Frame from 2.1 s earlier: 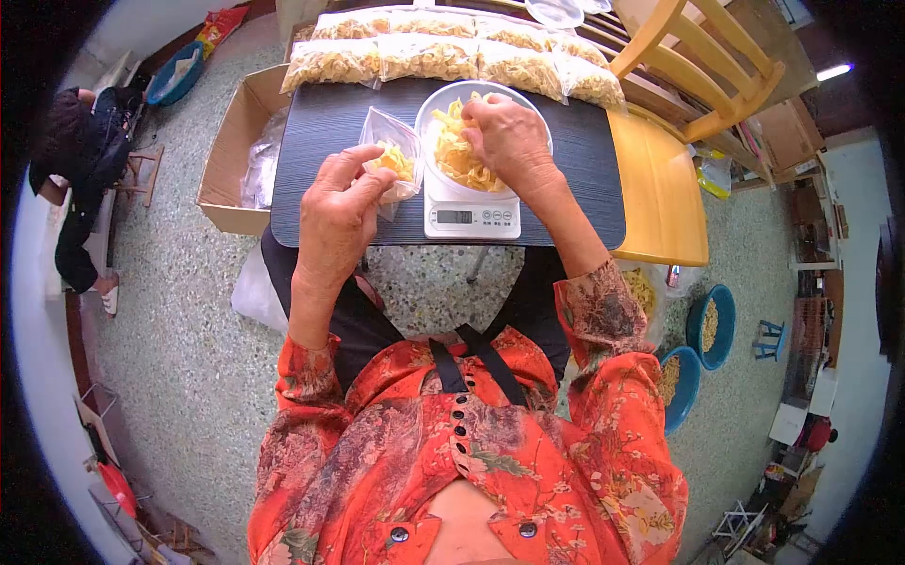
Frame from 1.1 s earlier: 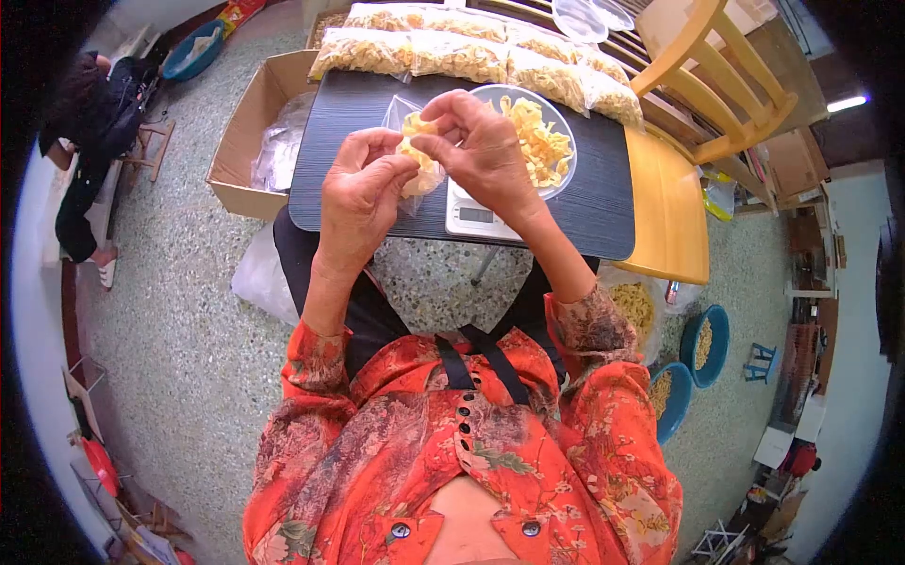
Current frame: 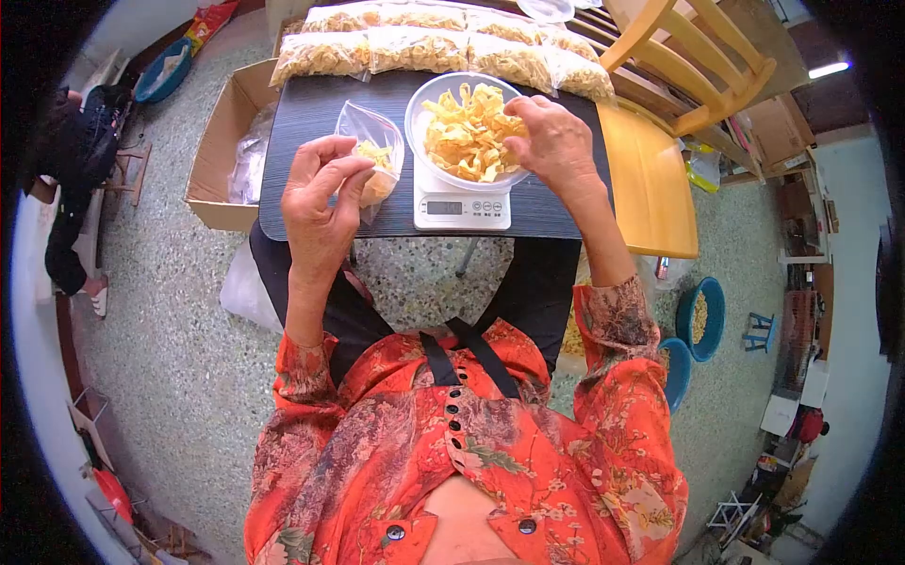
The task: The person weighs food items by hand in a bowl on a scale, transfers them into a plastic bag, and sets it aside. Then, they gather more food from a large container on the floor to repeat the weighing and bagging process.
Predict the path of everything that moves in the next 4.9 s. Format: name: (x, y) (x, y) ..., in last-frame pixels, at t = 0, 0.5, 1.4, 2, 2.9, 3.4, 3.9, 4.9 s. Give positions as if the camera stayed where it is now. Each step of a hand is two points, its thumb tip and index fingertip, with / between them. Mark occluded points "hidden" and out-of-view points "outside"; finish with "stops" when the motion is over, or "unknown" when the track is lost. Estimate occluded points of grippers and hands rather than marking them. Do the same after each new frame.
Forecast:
clear plastic zip bag: (372, 155) (375, 154) (386, 146) (364, 152) (346, 158) (336, 156) (354, 165) (361, 160)
bunch of yellow dried food strips: hidden (505, 125) (520, 84) (365, 133) hidden hidden hidden hidden
left hand: (367, 172)/(366, 159) (368, 171)/(369, 158) (387, 169)/(389, 157) (369, 173)/(368, 163) (345, 175)/(341, 163) (320, 180)/(323, 169) (332, 183)/(329, 171) (347, 170)/(345, 158)
right hand: (511, 137)/(513, 113) (514, 121)/(519, 120) (533, 78)/(536, 74) (379, 133)/(381, 125) (396, 144)/(365, 143) (362, 159)/(350, 154) (434, 110)/(432, 94) (485, 100)/(487, 91)

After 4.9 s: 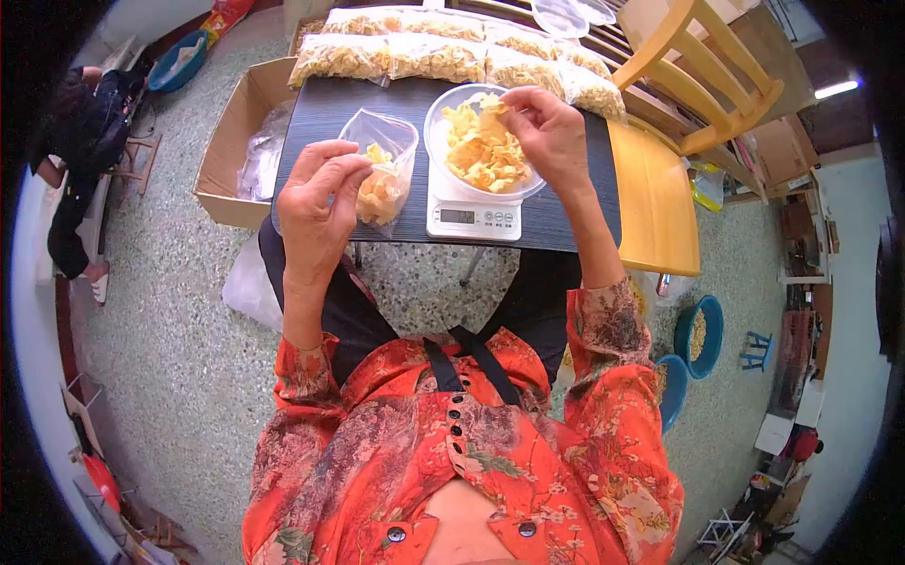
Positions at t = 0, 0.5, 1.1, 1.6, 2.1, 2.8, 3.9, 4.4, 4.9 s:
clear plastic zip bag: (380, 164) (381, 152) (368, 172) (369, 176) (378, 182) (357, 166) (394, 160) (394, 155) (386, 156)
bunch of yellow dried food strips: (495, 116) (532, 86) (374, 156) hidden hidden hidden hidden hidden hidden
bunch of yellow dried food strips: hidden hidden hidden hidden hidden hidden (503, 142) (536, 112) hidden
left hand: (366, 172)/(365, 161) (366, 159)/(368, 146) (358, 182)/(360, 174) (368, 192)/(364, 177) (373, 180)/(364, 174) (346, 180)/(341, 172) (386, 171)/(388, 159) (396, 180)/(397, 166) (388, 180)/(388, 172)
right hand: (502, 113)/(504, 105) (534, 92)/(536, 90) (397, 142)/(383, 137) (394, 208)/(375, 181) (395, 216)/(399, 187) (377, 163)/(370, 152) (506, 150)/(509, 140) (551, 101)/(548, 102) (436, 98)/(437, 89)

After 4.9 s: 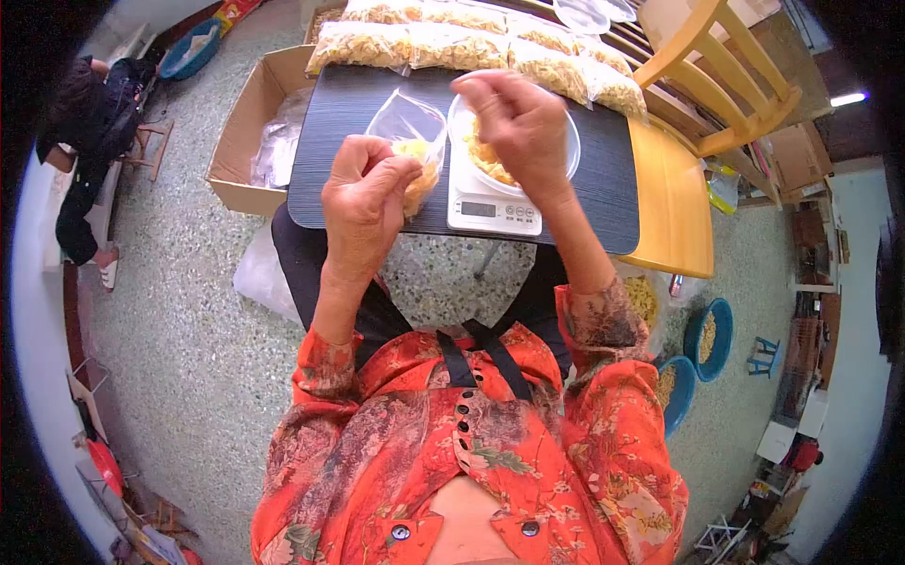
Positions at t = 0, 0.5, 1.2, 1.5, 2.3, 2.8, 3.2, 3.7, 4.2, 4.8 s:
bunch of yellow dried food strips: hidden (514, 107) (551, 91) (562, 83) (408, 133) hidden hidden hidden hidden hidden
bunch of yellow dried food strips: hidden hidden hidden hidden hidden hidden hidden hidden (531, 116) (548, 97)
right hand: (463, 90)/(463, 81) (506, 114)/(527, 98) (558, 92)/(556, 94) (571, 87)/(571, 89) (425, 139)/(427, 131) (434, 165)/(416, 163) (531, 130)/(538, 119) (513, 136)/(524, 125) (537, 129)/(540, 122) (565, 103)/(561, 101)

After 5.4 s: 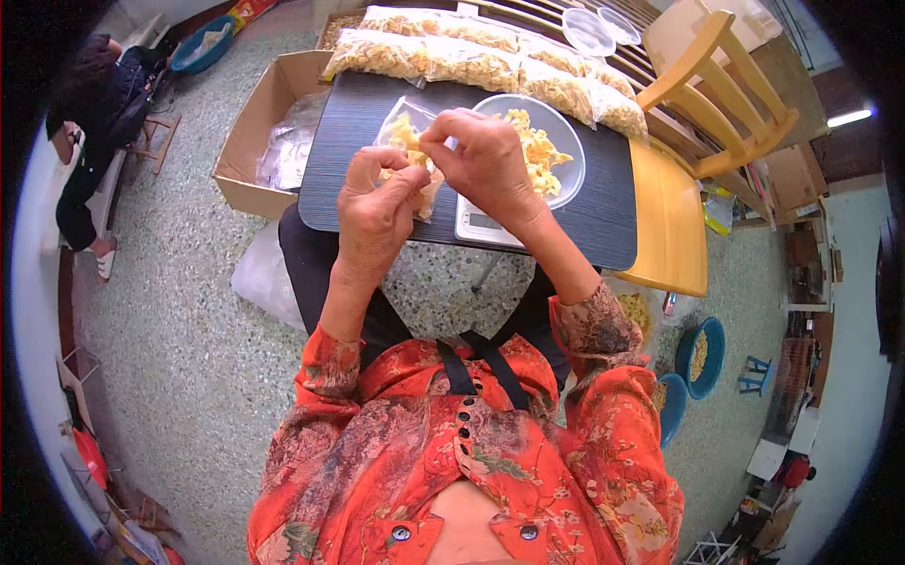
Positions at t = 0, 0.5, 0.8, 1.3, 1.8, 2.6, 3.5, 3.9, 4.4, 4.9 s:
clear plastic zip bag: (409, 145) (403, 150) (412, 148) (425, 146) (427, 147) (425, 146) (412, 152) (402, 150) (414, 144) (421, 145)
bunch of yellow dried food strips: hidden hidden hidden hidden (509, 134) (561, 102) (413, 149) hidden hidden hidden
right hand: (427, 138)/(432, 133) (423, 154)/(427, 152) (512, 131)/(508, 117) (513, 162)/(510, 140) (515, 142)/(511, 131) (566, 102)/(570, 92) (447, 179)/(418, 143) (424, 212)/(419, 181) (529, 128)/(527, 105) (507, 136)/(505, 120)

